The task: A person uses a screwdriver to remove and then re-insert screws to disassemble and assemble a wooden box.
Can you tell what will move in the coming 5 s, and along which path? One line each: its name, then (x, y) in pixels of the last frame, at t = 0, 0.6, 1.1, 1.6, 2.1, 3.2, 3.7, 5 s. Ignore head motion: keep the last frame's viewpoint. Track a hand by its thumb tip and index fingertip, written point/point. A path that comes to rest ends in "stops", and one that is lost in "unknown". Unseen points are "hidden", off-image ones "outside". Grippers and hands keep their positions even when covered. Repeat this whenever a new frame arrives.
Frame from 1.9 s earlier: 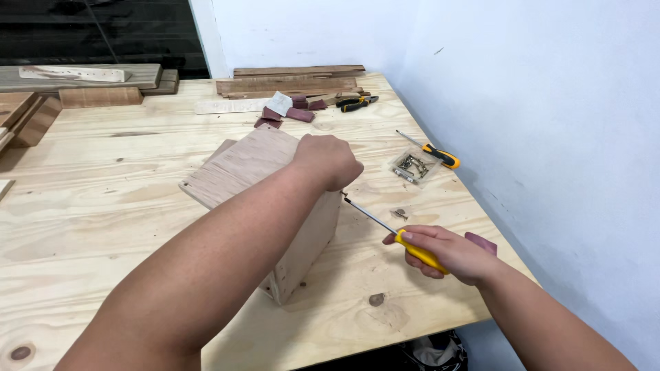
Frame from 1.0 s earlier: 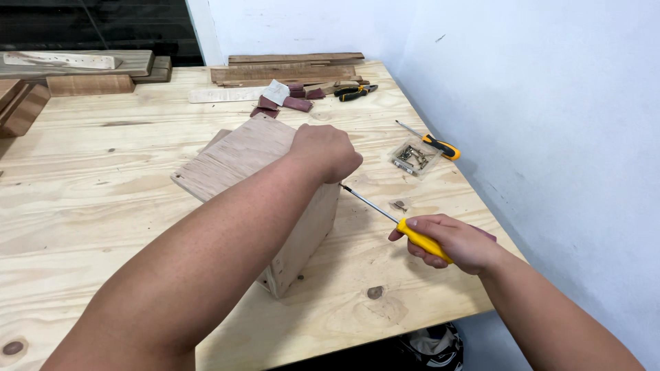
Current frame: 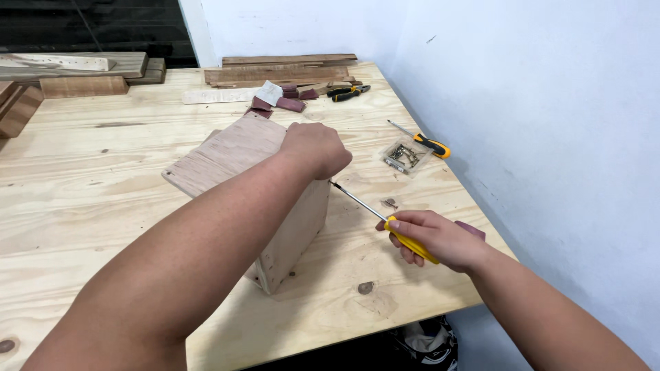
yellow-handled screwdriver: (390, 223) (393, 216) (390, 218) (394, 220) (387, 208) (394, 219) (387, 208) (381, 233)
right hand: (391, 223)/(380, 235) (396, 228)/(404, 207) (392, 214)/(393, 237) (390, 233)/(402, 218) (410, 235)/(399, 204) (393, 230)/(392, 229) (409, 216)/(402, 208) (335, 188)/(342, 187)

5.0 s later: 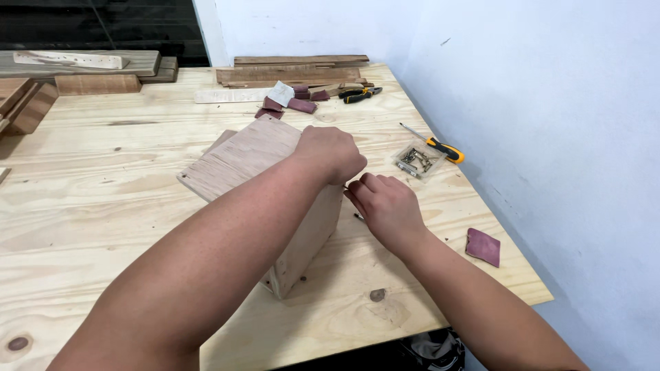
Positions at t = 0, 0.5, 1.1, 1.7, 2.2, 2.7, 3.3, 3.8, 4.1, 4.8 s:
plywood box: (270, 200) (269, 199) (269, 199) (270, 199) (269, 198) (269, 200) (278, 215) (295, 220) (304, 212) (313, 212)
small metal screw: (345, 188) (344, 186) (345, 185) (346, 188) (346, 188) (348, 190) (368, 199) (380, 205) stops
left hand: (356, 157)/(343, 157) (356, 157)/(343, 158) (355, 157)/(343, 156) (357, 156)/(343, 156) (356, 155)/(343, 156) (356, 157)/(342, 158) (368, 193)/(345, 208) (348, 262)/(372, 201) (351, 264)/(364, 195) (351, 273)/(359, 206)
right hand: (349, 192)/(356, 191) (347, 191)/(347, 203) (349, 187)/(346, 202) (347, 190)/(352, 207) (349, 195)/(350, 203) (352, 197)/(357, 197) (372, 198)/(375, 188) (335, 153)/(305, 161) (336, 158)/(313, 165) (351, 165)/(331, 177)

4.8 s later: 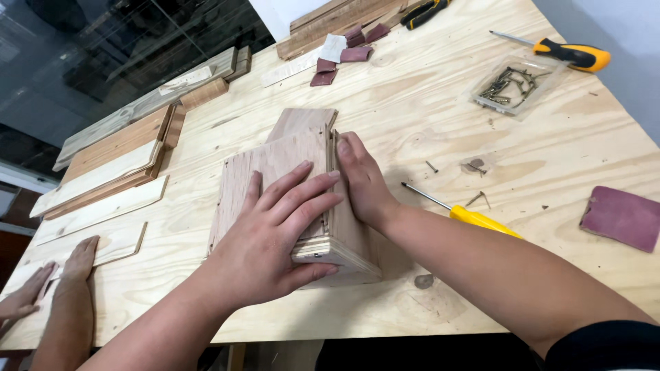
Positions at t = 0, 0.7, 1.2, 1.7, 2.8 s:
left hand: (337, 272)/(338, 197) (341, 87)/(350, 132) (340, 111)/(341, 140) (347, 112)/(347, 139) (342, 106)/(341, 138)
right hand: (343, 141)/(333, 156) (353, 124)/(319, 145) (344, 123)/(316, 127) (351, 128)/(323, 123) (428, 170)/(440, 161)

